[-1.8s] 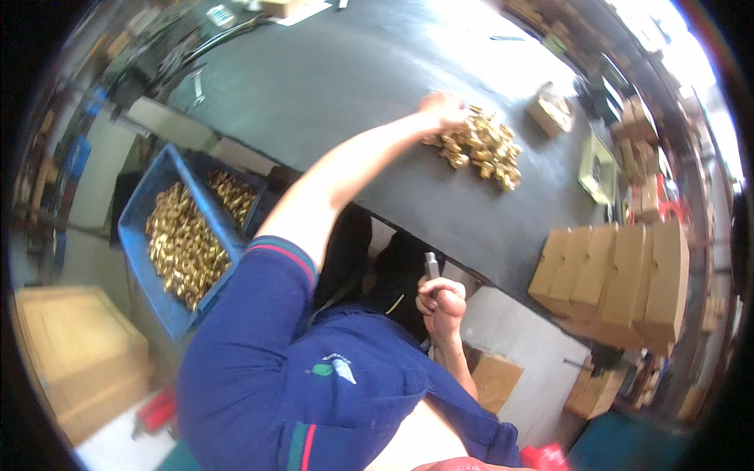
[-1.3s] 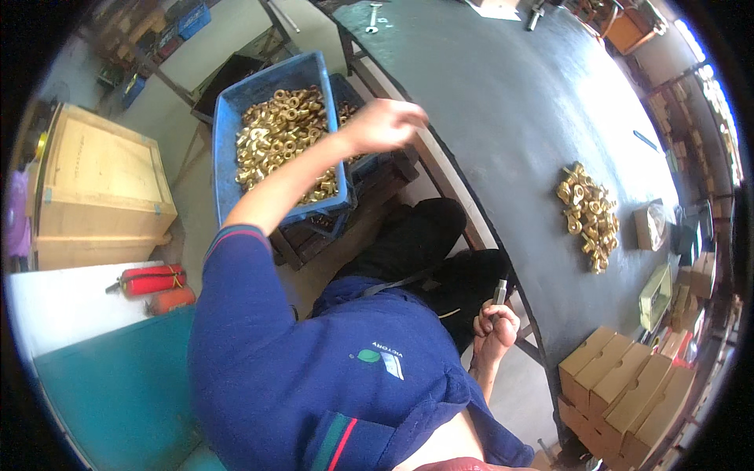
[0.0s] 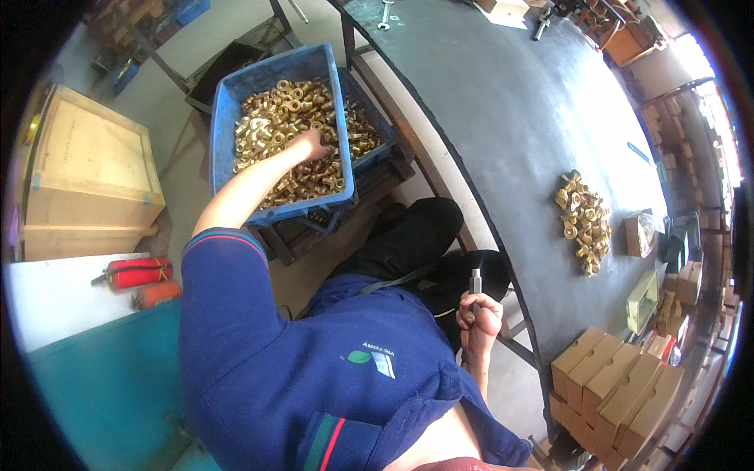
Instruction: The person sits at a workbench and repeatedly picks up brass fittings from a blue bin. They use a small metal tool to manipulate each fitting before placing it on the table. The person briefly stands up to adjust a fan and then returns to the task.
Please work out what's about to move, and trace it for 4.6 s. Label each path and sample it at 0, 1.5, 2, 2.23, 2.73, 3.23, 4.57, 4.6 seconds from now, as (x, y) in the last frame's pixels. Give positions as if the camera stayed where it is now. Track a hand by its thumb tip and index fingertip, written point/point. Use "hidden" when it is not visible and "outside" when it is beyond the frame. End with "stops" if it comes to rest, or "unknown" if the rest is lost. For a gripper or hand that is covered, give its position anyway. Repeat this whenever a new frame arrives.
small steel hexagonal gauge tool: (476, 291) (462, 277) (510, 302) (509, 313) (498, 307) (483, 283) (466, 277) (466, 278)
brass fitting: hidden (464, 252) (568, 221) (602, 225) hidden hidden hidden hidden
left hand: (328, 151)/(317, 142) (460, 256)/(456, 254) (569, 230)/(561, 222) (605, 232)/(600, 216) (532, 182)/(538, 179) (318, 165)/(318, 157) (457, 249)/(458, 252) (458, 249)/(458, 253)
right hand: (473, 311)/(466, 301) (449, 299)/(442, 286) (500, 321)/(496, 315) (502, 330)/(497, 324) (494, 324)/(489, 319) (481, 302)/(475, 296) (449, 306)/(445, 293) (449, 306)/(446, 294)

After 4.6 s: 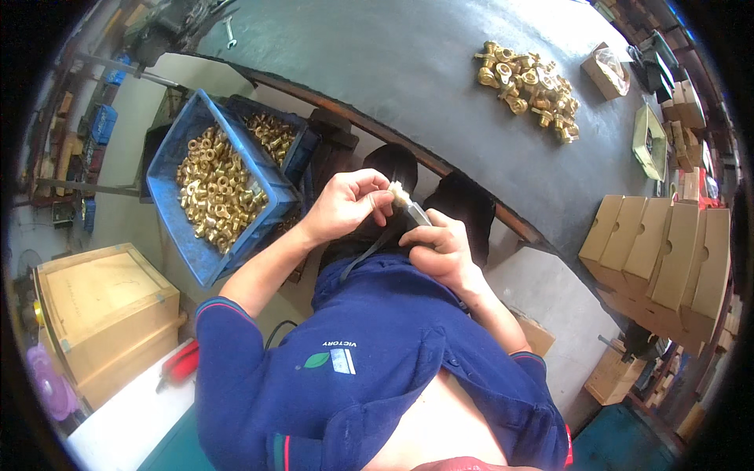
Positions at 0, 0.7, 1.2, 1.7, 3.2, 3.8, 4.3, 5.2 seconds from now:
small steel hexagonal gauge tool: (419, 217) (457, 217) (482, 229) (468, 230) (439, 220) (440, 222) (441, 222) (424, 209)
brass fitting: (398, 194) (435, 140) (548, 69) hidden hidden hidden hidden hidden
brass fitting: hidden hidden hidden hidden hidden hidden (220, 157) (415, 184)
left hand: (390, 194)/(394, 197) (432, 140)/(436, 145) (553, 72)/(550, 69) (298, 114)/(302, 104) (268, 194)/(266, 181) (265, 191)/(259, 187) (221, 160)/(224, 159) (412, 191)/(413, 191)
right hand: (417, 253)/(407, 242) (462, 239)/(449, 239) (480, 258)/(467, 246) (474, 251)/(460, 246) (445, 244)/(430, 240) (444, 245)/(430, 240) (444, 244)/(428, 241) (424, 243)/(408, 227)

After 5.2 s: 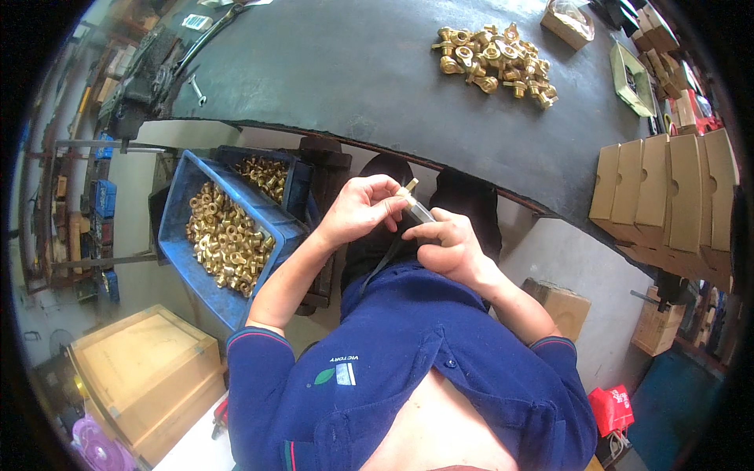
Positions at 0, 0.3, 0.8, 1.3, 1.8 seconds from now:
small steel hexagonal gauge tool: (421, 214) (430, 213) (448, 219) (467, 228) (469, 230)
brass fitting: (405, 193) (403, 176) (428, 134) (498, 97) hidden
left hand: (404, 200)/(406, 200) (396, 179)/(403, 181) (431, 138)/(425, 142) (498, 98)/(492, 87) (518, 102)/(509, 86)
right hand: (428, 248)/(410, 236) (443, 248)/(418, 236) (456, 253)/(438, 244) (471, 259)/(456, 248) (479, 250)/(463, 244)

